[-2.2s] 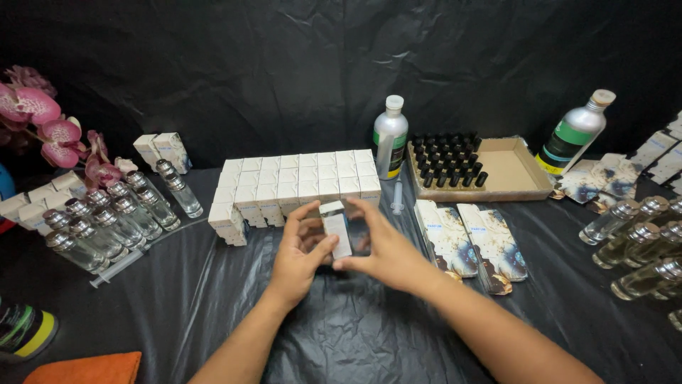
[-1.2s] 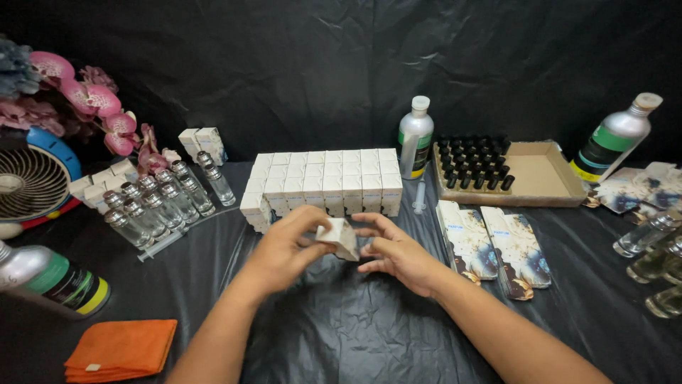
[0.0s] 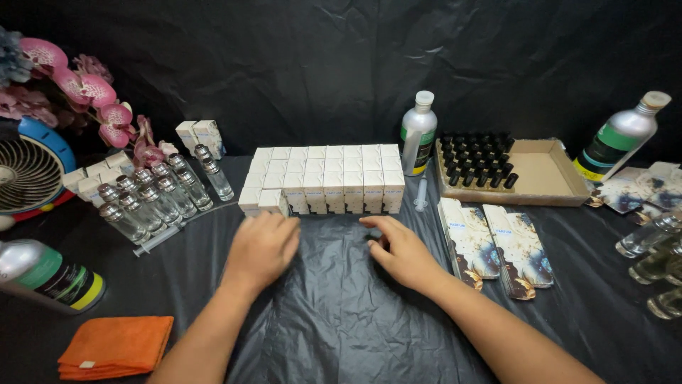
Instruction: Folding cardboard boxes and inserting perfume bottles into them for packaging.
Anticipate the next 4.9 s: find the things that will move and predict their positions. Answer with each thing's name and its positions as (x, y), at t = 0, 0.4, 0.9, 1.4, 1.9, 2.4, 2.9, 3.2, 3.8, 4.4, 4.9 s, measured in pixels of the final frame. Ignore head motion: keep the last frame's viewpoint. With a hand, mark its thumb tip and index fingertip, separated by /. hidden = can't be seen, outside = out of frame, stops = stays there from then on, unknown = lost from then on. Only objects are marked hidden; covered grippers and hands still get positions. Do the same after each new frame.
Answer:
white and blue patterned perfume carton: (471, 240) (471, 240) (471, 240) (471, 240) (471, 240) (471, 240) (471, 240) (470, 240) (467, 238) (458, 207) (388, 212)
left hand: (298, 231)/(295, 226) (299, 233)/(290, 229) (298, 234)/(292, 227) (297, 235)/(292, 227) (297, 235)/(291, 226) (298, 236)/(292, 230) (341, 258)/(333, 258) (378, 245)/(369, 243) (379, 243)/(373, 244) (373, 242)/(369, 243) (371, 225)/(372, 215)
right hand: (372, 243)/(363, 221) (370, 247)/(360, 226) (369, 248)/(360, 229) (369, 248)/(360, 229) (369, 248)/(360, 230) (369, 246)/(359, 229) (458, 213)/(472, 198) (459, 222)/(468, 206) (465, 225)/(472, 194) (467, 192)/(479, 174) (407, 201)/(407, 189)

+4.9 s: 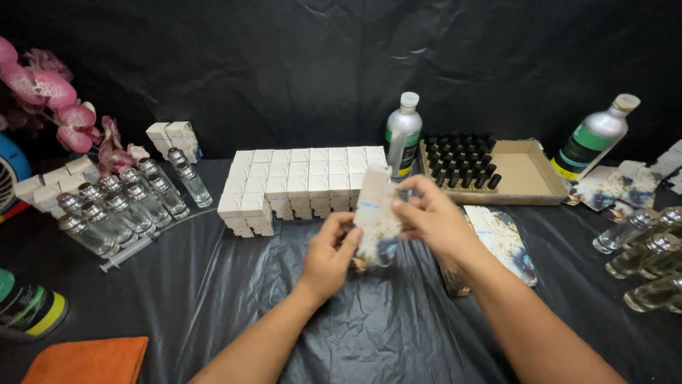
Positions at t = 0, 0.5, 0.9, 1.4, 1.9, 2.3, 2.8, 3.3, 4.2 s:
white and blue patterned perfume carton: (376, 219) (359, 235) (375, 228) (368, 220) (378, 224) (371, 220) (372, 219) (379, 224) (378, 226)
left hand: (358, 231)/(358, 220) (347, 219)/(360, 205) (375, 250)/(375, 231) (368, 238)/(369, 236) (374, 244)/(377, 234) (367, 238)/(370, 231) (370, 240)/(374, 239) (374, 247)/(376, 247) (374, 249)/(375, 242)
right hand: (394, 206)/(394, 193) (367, 223)/(363, 212) (375, 213)/(390, 196) (361, 230)/(375, 191) (379, 215)/(391, 184) (363, 226)/(372, 193) (366, 229)/(372, 195) (381, 210)/(390, 179) (381, 208)/(386, 191)

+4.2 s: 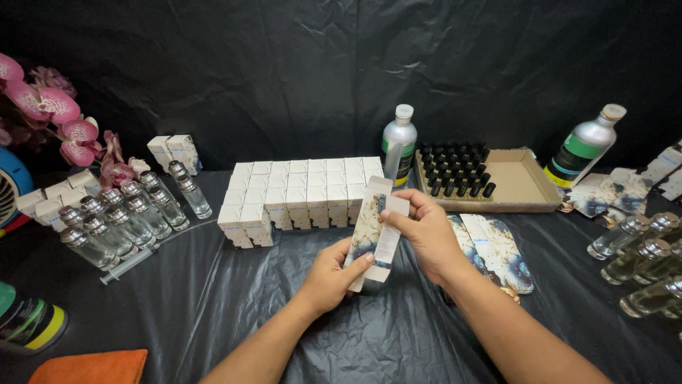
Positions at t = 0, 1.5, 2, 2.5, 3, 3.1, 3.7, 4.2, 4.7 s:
white and blue patterned perfume carton: (375, 233) (371, 218) (349, 236) (367, 204) (370, 214) (372, 216) (384, 230) (377, 245) (375, 245)
left hand: (372, 256)/(373, 249) (353, 243)/(350, 238) (324, 213)/(318, 210) (358, 243)/(356, 242) (363, 247)/(363, 253) (363, 247)/(363, 253) (370, 257)/(369, 264) (355, 244)/(358, 252) (367, 254)/(357, 241)
right hand: (378, 215)/(383, 199) (384, 205)/(393, 190) (365, 262)/(362, 244) (360, 236)/(361, 218) (360, 238)/(365, 210) (359, 234)/(367, 206) (382, 209)/(392, 188) (388, 208)/(382, 194) (392, 211)/(381, 190)

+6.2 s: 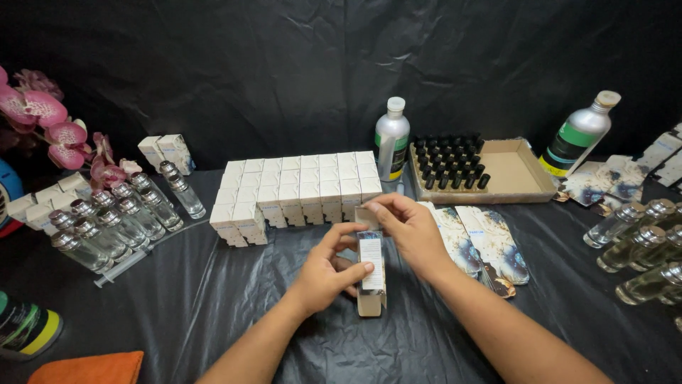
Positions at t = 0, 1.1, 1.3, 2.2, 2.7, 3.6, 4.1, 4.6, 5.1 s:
left hand: (370, 267)/(364, 226) (375, 276)/(372, 235) (374, 275)/(371, 236) (373, 275)/(371, 235) (373, 274)/(371, 234) (373, 277)/(371, 237) (375, 278)/(372, 237) (372, 273)/(370, 232) (366, 266)/(362, 226)
right hand: (373, 205)/(368, 204) (364, 217)/(365, 207) (366, 214)/(360, 203) (365, 214)/(364, 201) (371, 216)/(365, 195) (364, 216)/(363, 197) (362, 221)/(364, 197) (366, 215)/(363, 193) (378, 210)/(365, 188)

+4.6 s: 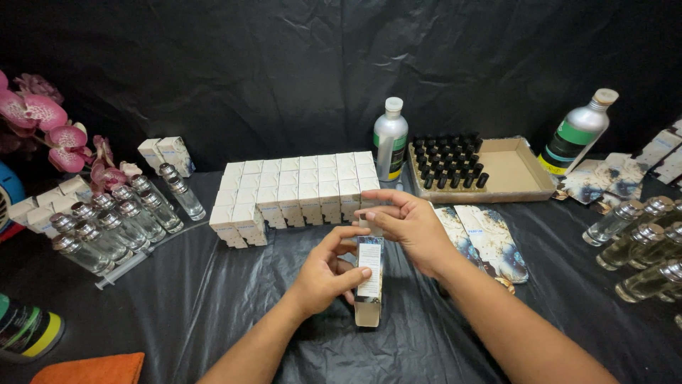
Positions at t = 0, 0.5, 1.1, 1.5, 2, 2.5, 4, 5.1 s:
white and blue patterned perfume carton: (369, 270) (365, 265) (360, 256) (361, 258) (360, 256) (350, 242) (359, 243) (373, 267)
left hand: (370, 272)/(368, 232) (365, 266)/(360, 226) (360, 260)/(350, 221) (359, 258)/(350, 223) (355, 254)/(345, 220) (347, 244)/(335, 203) (360, 255)/(342, 206) (374, 273)/(371, 234)
right hand: (364, 215)/(361, 194) (375, 210)/(362, 188) (367, 215)/(360, 210) (369, 216)/(361, 213) (368, 221)/(359, 217) (350, 252)/(354, 208) (359, 227)/(353, 215) (362, 216)/(364, 204)

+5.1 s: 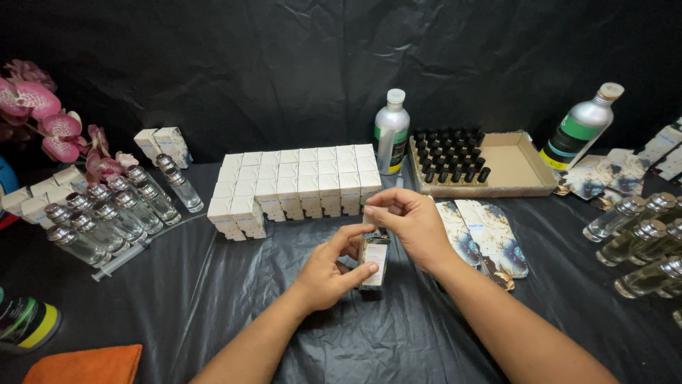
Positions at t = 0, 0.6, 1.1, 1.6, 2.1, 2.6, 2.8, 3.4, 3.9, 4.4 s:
right hand: (363, 211)/(365, 198) (375, 208)/(370, 189) (367, 210)/(367, 188) (365, 210)/(368, 190) (372, 207)/(366, 188) (365, 210)/(365, 191) (364, 212)/(366, 189) (362, 213)/(365, 191) (370, 209)/(366, 184) (374, 210)/(366, 182)

